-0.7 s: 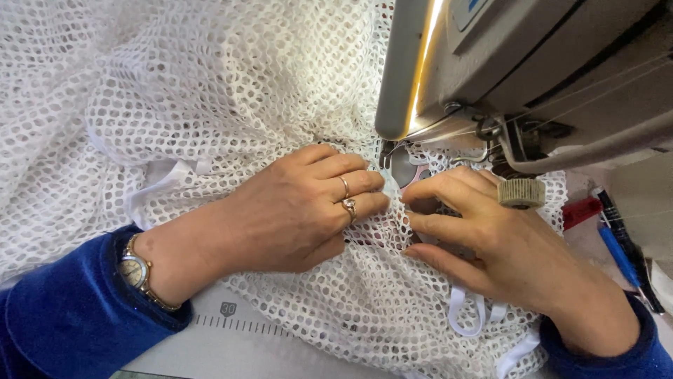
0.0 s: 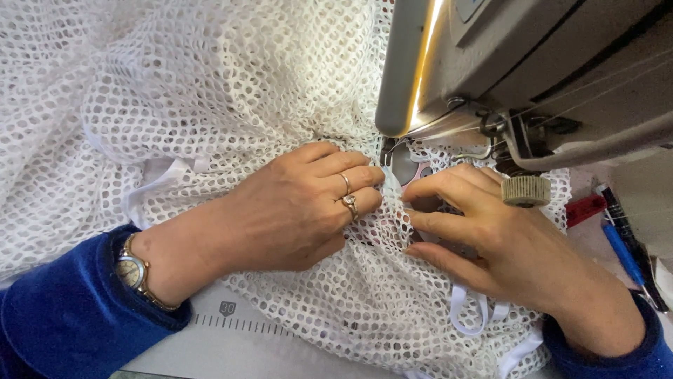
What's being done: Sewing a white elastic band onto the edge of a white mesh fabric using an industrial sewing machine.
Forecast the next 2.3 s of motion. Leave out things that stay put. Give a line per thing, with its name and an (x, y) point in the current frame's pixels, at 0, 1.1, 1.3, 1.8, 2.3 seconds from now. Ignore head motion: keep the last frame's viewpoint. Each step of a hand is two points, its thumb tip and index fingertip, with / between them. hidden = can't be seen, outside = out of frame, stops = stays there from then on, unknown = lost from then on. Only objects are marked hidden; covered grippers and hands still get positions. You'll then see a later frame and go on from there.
left hand: (342, 222)/(367, 201) (349, 218)/(375, 203) (347, 218)/(374, 205) (346, 220)/(372, 204) (350, 217)/(381, 194)

